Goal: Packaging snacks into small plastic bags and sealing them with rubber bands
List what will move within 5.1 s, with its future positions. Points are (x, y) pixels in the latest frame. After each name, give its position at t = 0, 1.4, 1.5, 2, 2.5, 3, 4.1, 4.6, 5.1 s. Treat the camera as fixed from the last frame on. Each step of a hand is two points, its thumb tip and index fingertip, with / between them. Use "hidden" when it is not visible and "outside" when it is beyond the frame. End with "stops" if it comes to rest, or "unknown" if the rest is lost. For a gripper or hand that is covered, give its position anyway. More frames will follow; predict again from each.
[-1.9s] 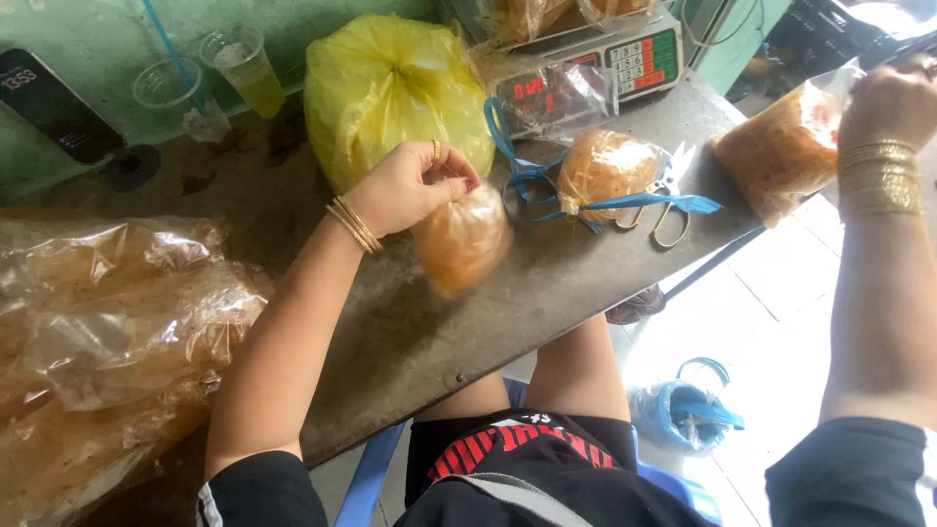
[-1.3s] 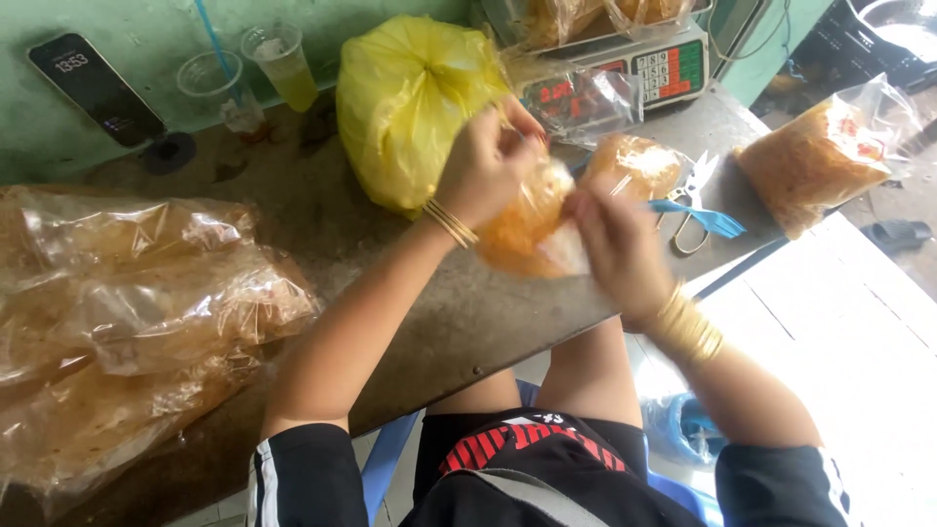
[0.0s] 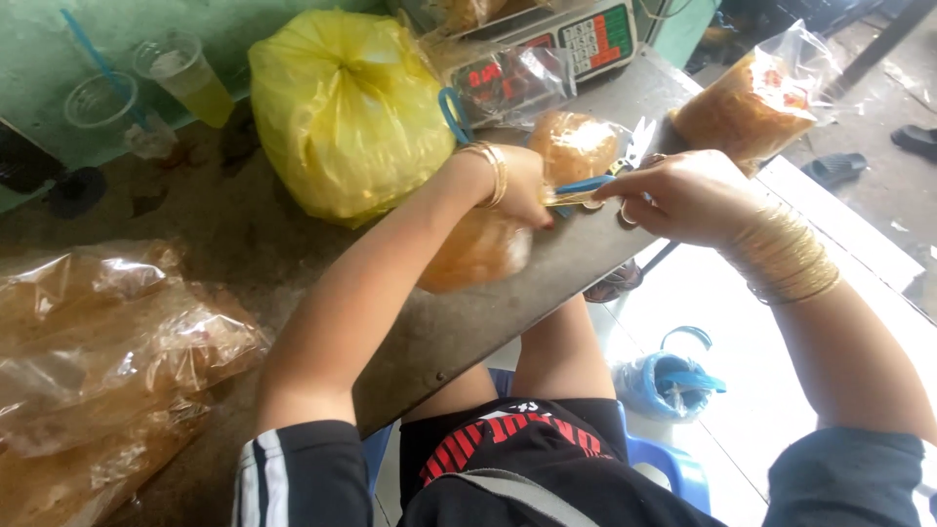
small clear bag of orange snacks: (476, 249) (453, 231) stops
small clear bag of orange snacks: hidden outside outside (445, 94) (350, 359) (371, 360) (359, 356) (371, 380) (395, 332)
blue plastic string: (583, 186) (436, 234) stops
left hand: (548, 239)/(525, 211) outside outside outside (351, 266)/(336, 267) (314, 385)/(293, 388) (299, 377)/(275, 378) (330, 421)/(281, 433) (342, 374)/(331, 367)
right hand: (631, 207)/(598, 196) (551, 272)/(553, 240) (562, 267)/(562, 244) (579, 176)/(579, 142) (415, 258)/(407, 250) (449, 417)/(466, 392) (440, 341)/(433, 320) (471, 353)/(480, 334) (483, 277)/(449, 283)

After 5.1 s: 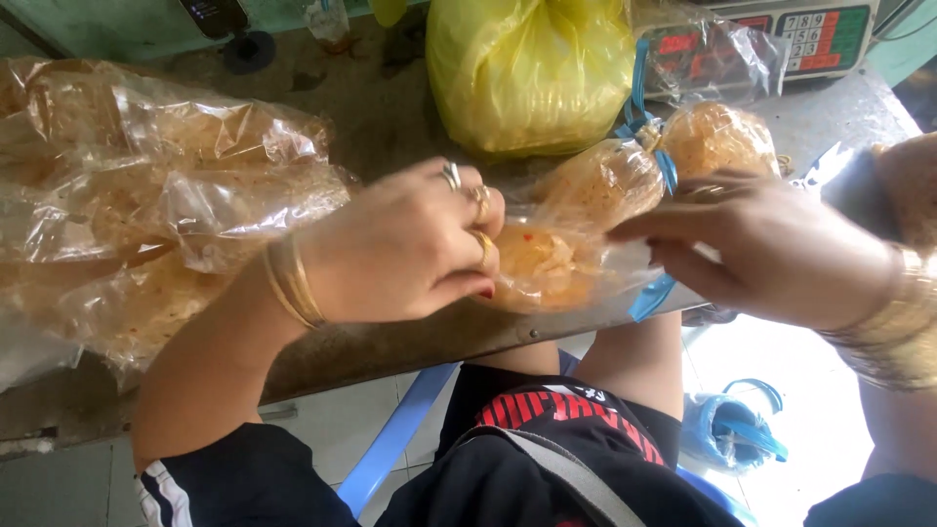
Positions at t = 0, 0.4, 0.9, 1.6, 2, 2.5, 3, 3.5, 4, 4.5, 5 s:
small clear bag of orange snacks: (549, 268) (524, 282) (510, 272) (525, 249) (503, 253) (509, 238) (518, 236) (519, 240) (517, 244) (517, 248) (530, 250)
left hand: (491, 289)/(480, 279) (494, 279)/(494, 261) (479, 293)/(482, 282) (491, 239)/(509, 213) (480, 241)/(488, 193) (464, 232)/(477, 223) (468, 216)/(478, 211) (445, 197)/(466, 208) (465, 224)/(465, 218) (489, 201)/(512, 224) (516, 209)/(524, 218)
right hand: (657, 244)/(612, 239) (517, 283)/(508, 235) (532, 283)/(548, 303) (543, 245)/(542, 237) (507, 264)/(532, 251) (544, 232)/(567, 220) (600, 238)/(628, 220) (625, 196)/(600, 202) (591, 224)/(579, 210) (588, 201)/(548, 220) (579, 201)/(556, 212)

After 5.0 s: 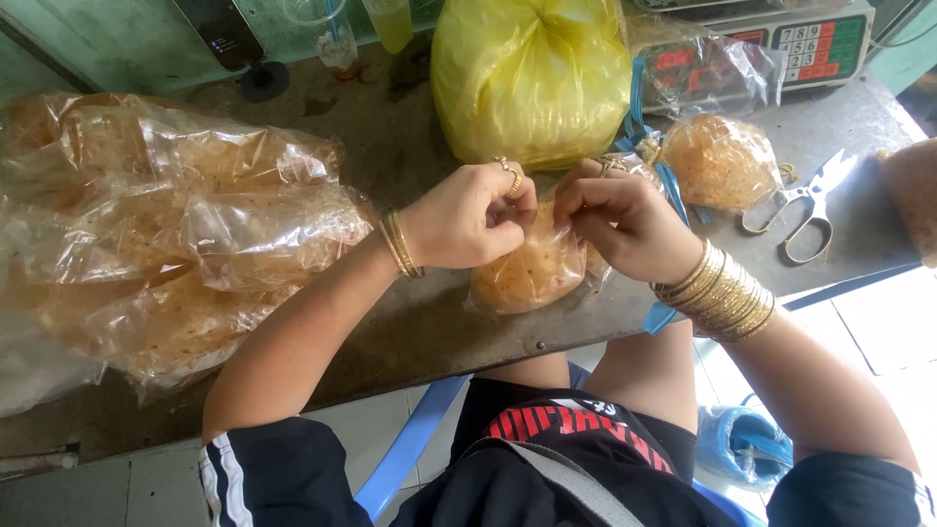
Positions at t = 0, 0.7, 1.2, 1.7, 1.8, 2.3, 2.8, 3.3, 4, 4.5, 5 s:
small clear bag of orange snacks: (530, 263) (519, 259) (519, 246) (514, 249) (514, 250) (521, 245) (509, 229) (472, 200) hidden hidden (657, 16)
left hand: (516, 225)/(523, 233) (517, 215)/(533, 201) (511, 214)/(524, 206) (516, 218)/(535, 196) (518, 218)/(536, 190) (539, 221)/(538, 189) (519, 183)/(525, 179) (452, 139)/(456, 136) unknown
right hand: (577, 215)/(555, 226) (549, 232)/(542, 228) (529, 233)/(526, 230) (528, 223)/(535, 216) (525, 224)/(533, 215) (533, 206)/(533, 196) (533, 205)/(538, 174) outside unknown

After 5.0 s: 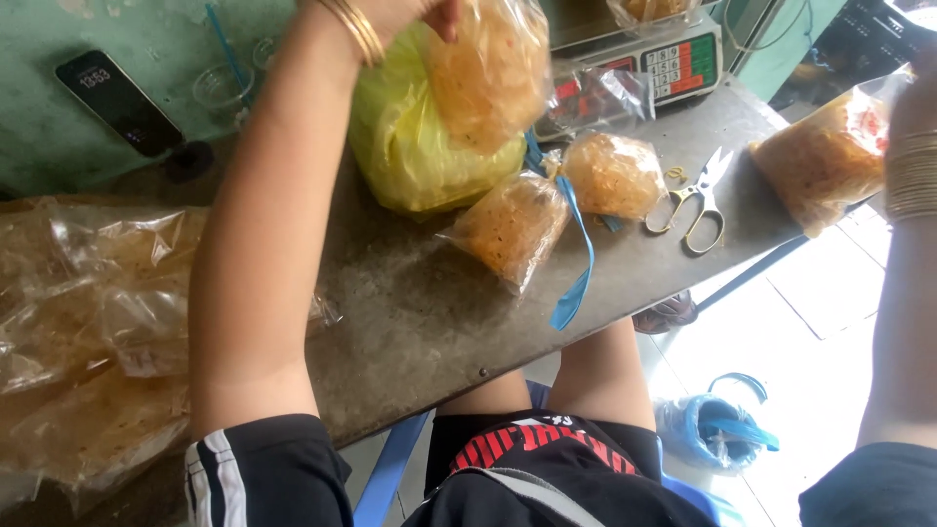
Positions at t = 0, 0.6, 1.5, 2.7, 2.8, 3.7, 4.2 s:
small clear bag of orange snacks: (490, 73) (557, 130) (541, 83) (560, 210) (520, 144) (486, 204) (481, 236)
yellow rubber band: hidden (589, 46) (577, 91) hidden hidden hidden hidden
left hand: outside/(461, 42) (584, 53)/(601, 35) (534, 58)/(531, 63) (524, 72)/(518, 73) (505, 61)/(505, 67) (477, 179)/(485, 174) (512, 224)/(518, 179)
right hand: (886, 42)/(895, 45) (613, 46)/(606, 36) (620, 99)/(588, 119) (565, 56)/(580, 54) (602, 125)/(602, 121) (567, 186)/(540, 179) (505, 198)/(499, 209)

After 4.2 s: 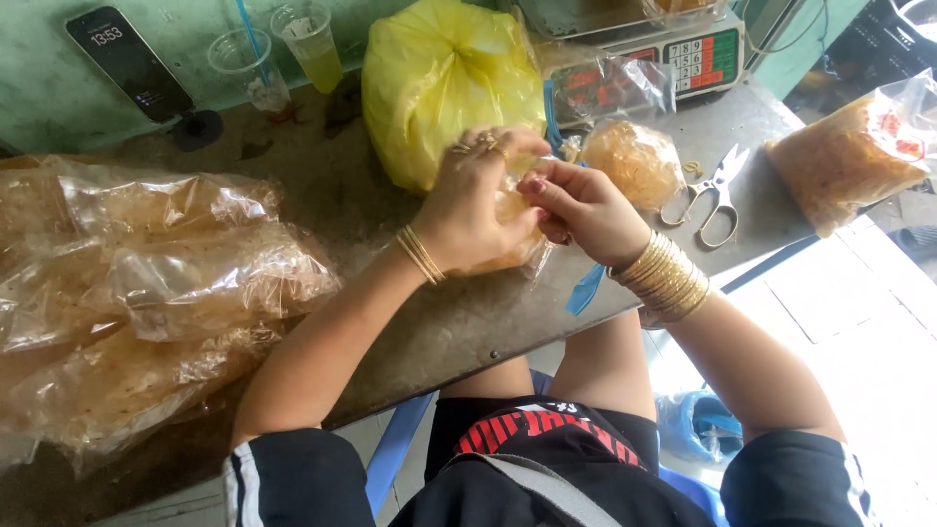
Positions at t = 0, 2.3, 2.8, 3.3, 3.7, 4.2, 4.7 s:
small clear bag of orange snacks: (507, 220) (446, 234) (423, 215) (467, 201) (572, 197) (555, 203) (511, 270)
yellow rubber band: hidden hidden hidden hidden (634, 118) (608, 99) hidden
left hand: (540, 209)/(550, 163) (420, 177)/(427, 166) (422, 143)/(423, 144) (515, 129)/(504, 119) (633, 111)/(619, 114) (595, 96)/(590, 102) (596, 166)/(591, 148)

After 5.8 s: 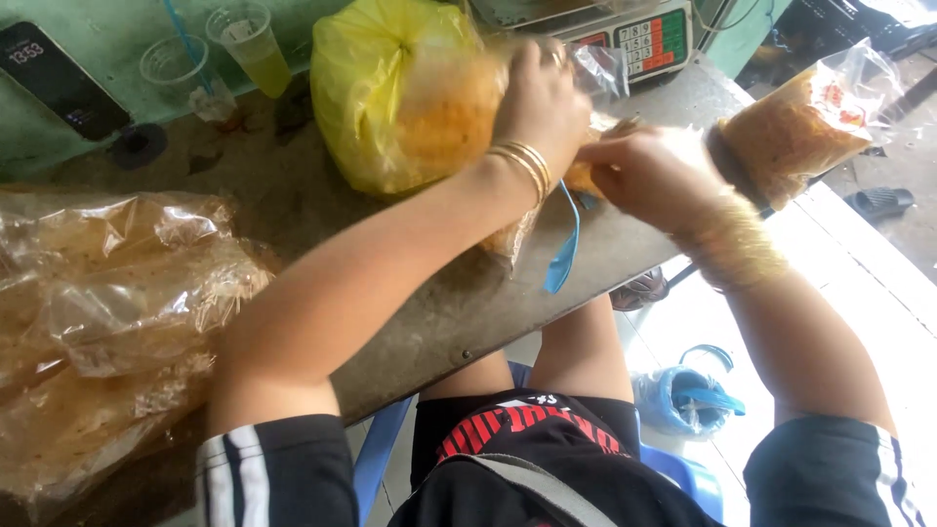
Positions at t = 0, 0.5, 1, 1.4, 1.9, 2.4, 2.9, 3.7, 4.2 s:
small clear bag of orange snacks: (451, 114) (551, 259) (590, 229) stops
small clear bag of orange snacks: hidden hidden hidden outside outside (463, 259) (499, 245) (499, 286) (497, 248)
blue plastic string: (572, 227) (598, 158) (615, 112) (621, 140) stops
left hand: (566, 107)/(564, 108) (545, 192)/(539, 162) (567, 163)/(539, 127) (296, 101)/(257, 78) (164, 106)/(184, 95) (398, 133)/(406, 66) (445, 262)/(440, 254) (495, 286)/(468, 275) (461, 240)/(448, 234)
right hand: (594, 162)/(576, 168) (565, 165)/(551, 155) (686, 48)/(660, 90) outside outside (501, 108)/(465, 95) (557, 255)/(548, 238) (493, 272)/(497, 268) (533, 222)/(507, 213)

